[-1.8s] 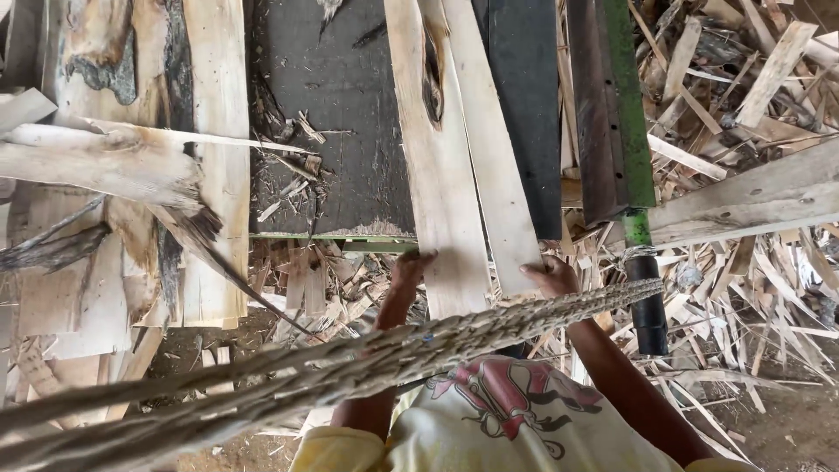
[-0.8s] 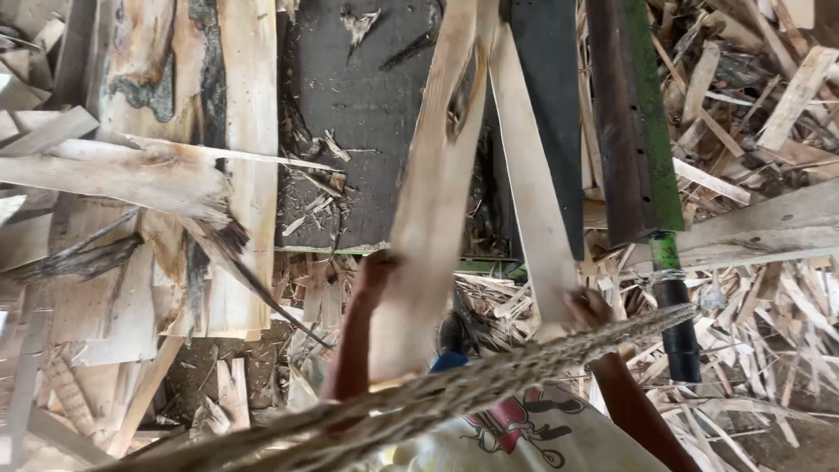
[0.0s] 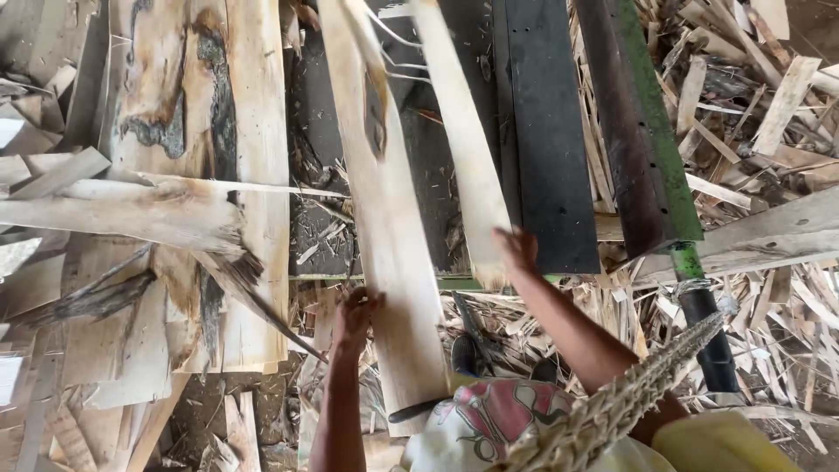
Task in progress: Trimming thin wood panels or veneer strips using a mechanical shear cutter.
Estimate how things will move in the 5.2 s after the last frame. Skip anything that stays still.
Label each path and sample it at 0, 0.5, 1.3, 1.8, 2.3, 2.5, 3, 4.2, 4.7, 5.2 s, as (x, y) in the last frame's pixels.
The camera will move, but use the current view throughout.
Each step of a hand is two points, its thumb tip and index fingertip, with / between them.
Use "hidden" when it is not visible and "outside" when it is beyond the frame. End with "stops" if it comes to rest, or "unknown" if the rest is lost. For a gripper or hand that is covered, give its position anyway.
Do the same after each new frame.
wide veneer strip with dark knot: (387, 203) (371, 181) (387, 273) (287, 212) (492, 146) (540, 156) (544, 158) (535, 170) (489, 176) (524, 158)
narrow pale veneer strip: (468, 144) (463, 173) (531, 103) (471, 133) (446, 151) stops
green shear blade lever with black handle: (648, 157) (648, 157) (648, 157) (648, 157) (648, 157) (648, 157) (648, 157) (675, 167) (634, 174) (685, 175)
left hand: (383, 291)/(382, 295) (375, 238)/(374, 237) (337, 392)/(338, 384) (303, 348)/(309, 349) (465, 206)/(459, 201) (521, 237)/(516, 226) (513, 268)/(500, 242) (429, 155)/(440, 145) (436, 164)/(435, 155) (495, 211)/(498, 206)
right hand: (494, 229)/(506, 227) (492, 277)/(497, 274) (515, 159)/(517, 166) (455, 223)/(458, 213) (524, 290)/(523, 272) (554, 293)/(557, 283) (593, 302)/(587, 295) (718, 334)/(731, 296) (638, 334)/(669, 313) (712, 336)/(717, 322)

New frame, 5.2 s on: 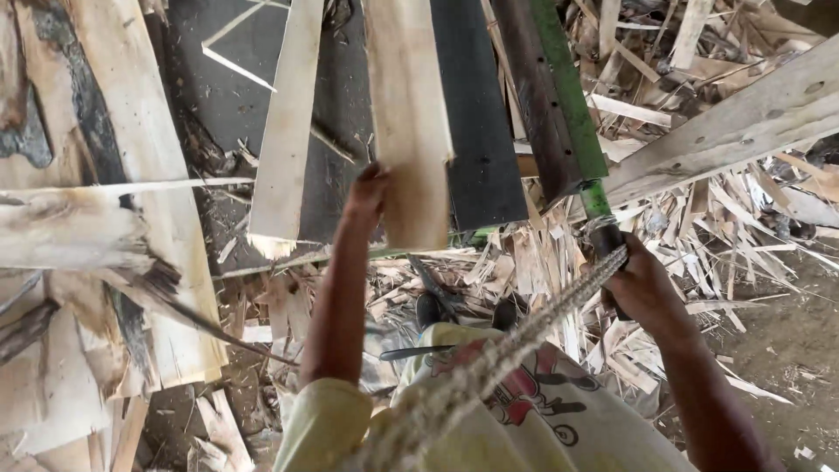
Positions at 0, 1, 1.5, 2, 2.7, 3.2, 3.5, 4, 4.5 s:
wide veneer strip with dark knot: (408, 111) (478, 115) (468, 106) (466, 110) (418, 140) (146, 136) hidden hidden hidden
green shear blade lever with black handle: (554, 105) (553, 112) (542, 123) (534, 129) (524, 105) (521, 76) (542, 108) (571, 91) (561, 68)
left hand: (389, 173)/(393, 167) (473, 190)/(452, 162) (465, 159)/(446, 136) (452, 147)/(440, 120) (412, 230)/(405, 213) (180, 208)/(185, 198) (333, 185)/(316, 178) (458, 180)/(438, 162) (454, 157)/(424, 148)
right hand: (586, 262)/(593, 247) (581, 265)/(593, 228) (573, 260)/(587, 227) (575, 267)/(580, 239) (546, 266)/(564, 244) (558, 268)/(574, 253) (569, 268)/(578, 248) (593, 258)/(585, 228) (530, 183)/(529, 184)

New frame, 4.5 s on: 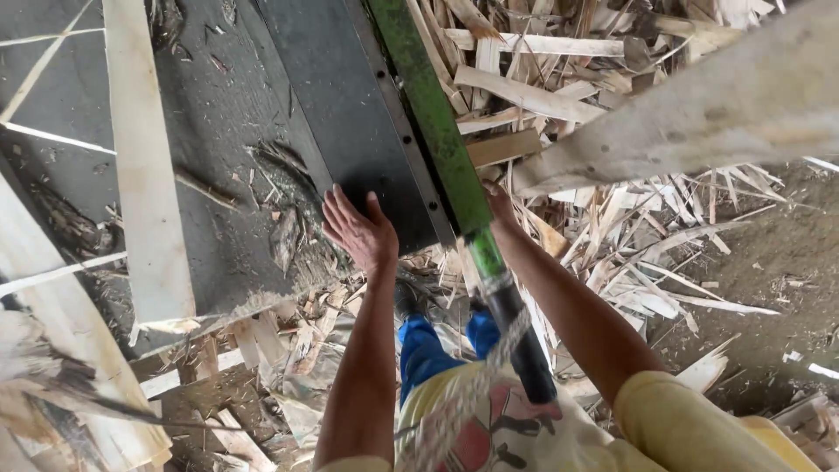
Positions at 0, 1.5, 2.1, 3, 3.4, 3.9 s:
narrow pale veneer strip: (144, 164) (144, 164) (144, 164) (194, 140) (382, 122) (341, 127)
left hand: (371, 192)/(333, 186) (372, 175)/(326, 168) (211, 275)/(159, 283) (270, 293)/(272, 266) (430, 254)/(424, 246) (370, 226)/(344, 208)
right hand: (476, 184)/(478, 180) (457, 255)/(454, 245) (485, 297)/(487, 299) (477, 297)/(471, 282) (461, 286)/(449, 271) (466, 313)/(450, 281)

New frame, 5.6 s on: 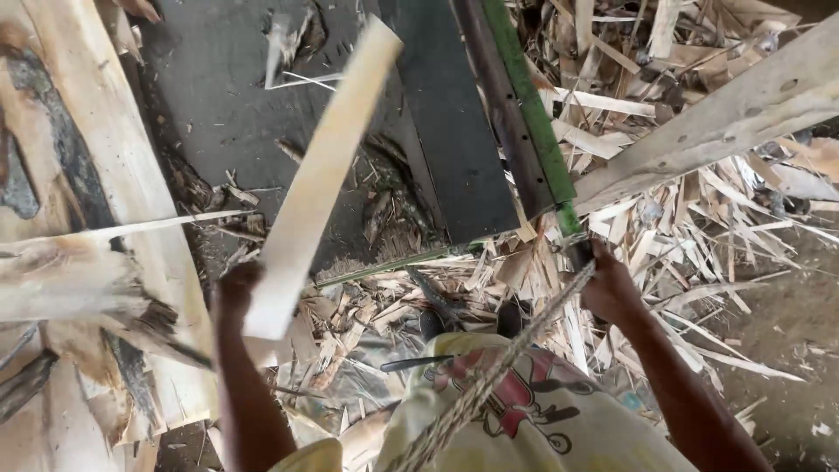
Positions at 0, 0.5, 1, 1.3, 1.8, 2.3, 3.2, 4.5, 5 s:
narrow pale veneer strip: (321, 177) (410, 152) (435, 237) (361, 211) (379, 145) (394, 167) (351, 185) (473, 148) (485, 156)
green shear blade lever with black handle: (522, 118) (563, 127) (563, 127) (563, 127) (563, 127) (563, 127) (569, 153) (547, 132) (557, 133)
left hand: (261, 269)/(263, 266) (346, 312)/(346, 314) (364, 402)/(362, 388) (357, 375)/(353, 385) (394, 230)/(390, 221) (461, 224)/(443, 216) (416, 173)/(409, 172) (470, 201)/(428, 172) (493, 245)/(473, 215)
right hand: (562, 275)/(577, 245) (551, 297)/(538, 279) (496, 119)/(501, 93) (414, 277)/(405, 273) (532, 309)/(541, 297) (537, 277)/(529, 277) (607, 299)/(613, 250) (588, 299)/(602, 254) (591, 297)/(612, 237)

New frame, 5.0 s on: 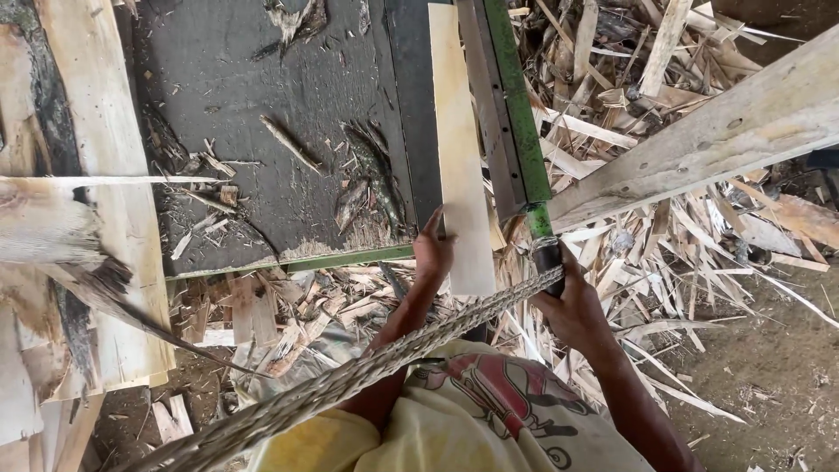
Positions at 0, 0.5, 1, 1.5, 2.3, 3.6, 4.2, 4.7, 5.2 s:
narrow pale veneer strip: (460, 148) (450, 122) (449, 115) (449, 115) (444, 116) (339, 196) outside hidden hidden
green shear blade lever with black handle: (509, 118) (505, 123) (500, 125) (491, 129) (479, 139) (499, 80) hidden hidden hidden
left hand: (455, 237)/(440, 205) (454, 187)/(448, 156) (448, 170)/(435, 141) (450, 152)/(437, 128) (446, 139)/(452, 162) (403, 300)/(393, 282) (146, 440)/(137, 429) (130, 351)/(108, 355) (174, 317)/(163, 314)
right hand: (532, 294)/(560, 237) (530, 293)/(552, 238) (532, 291)/(550, 237) (522, 287)/(543, 242) (503, 306)/(525, 268) (589, 249)/(563, 237) (443, 285)/(441, 281) (338, 322)/(332, 313) (191, 282)/(166, 258)

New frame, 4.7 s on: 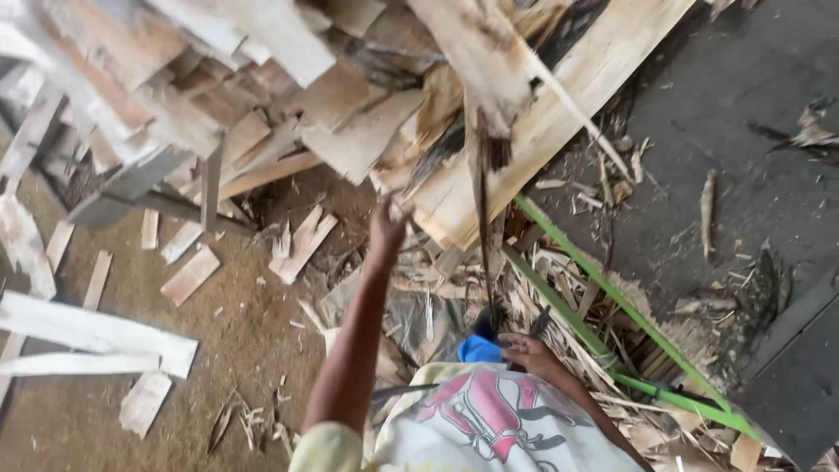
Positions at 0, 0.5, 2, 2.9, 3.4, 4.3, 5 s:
jagged veneer sheet with long thin spike: (475, 52) (475, 52) (475, 52) (475, 52) (608, 73) (648, 135) (648, 135)
tapered pointed brown veneer strip: (477, 177) (477, 177) (477, 177) (484, 171) (454, 148) (406, 112) (401, 104)
dark bark scrap: hidden (364, 81) (488, 190) hidden hidden hidden hidden
long thin dark bark strip: hidden (387, 39) (387, 39) (387, 39) (442, 32) (454, 90) (454, 90)
left hand: (414, 207)/(395, 188) (454, 221)/(446, 208) (443, 177)/(435, 150) (484, 166)/(478, 162) (512, 149)/(502, 128) (394, 131)/(373, 114) (395, 137)/(375, 117)
right hand: (502, 347)/(498, 331) (488, 216)/(501, 188) (494, 211)/(493, 209) (496, 229)/(505, 211) (544, 236)/(540, 222) (530, 121)/(543, 113) (529, 95)/(561, 99)

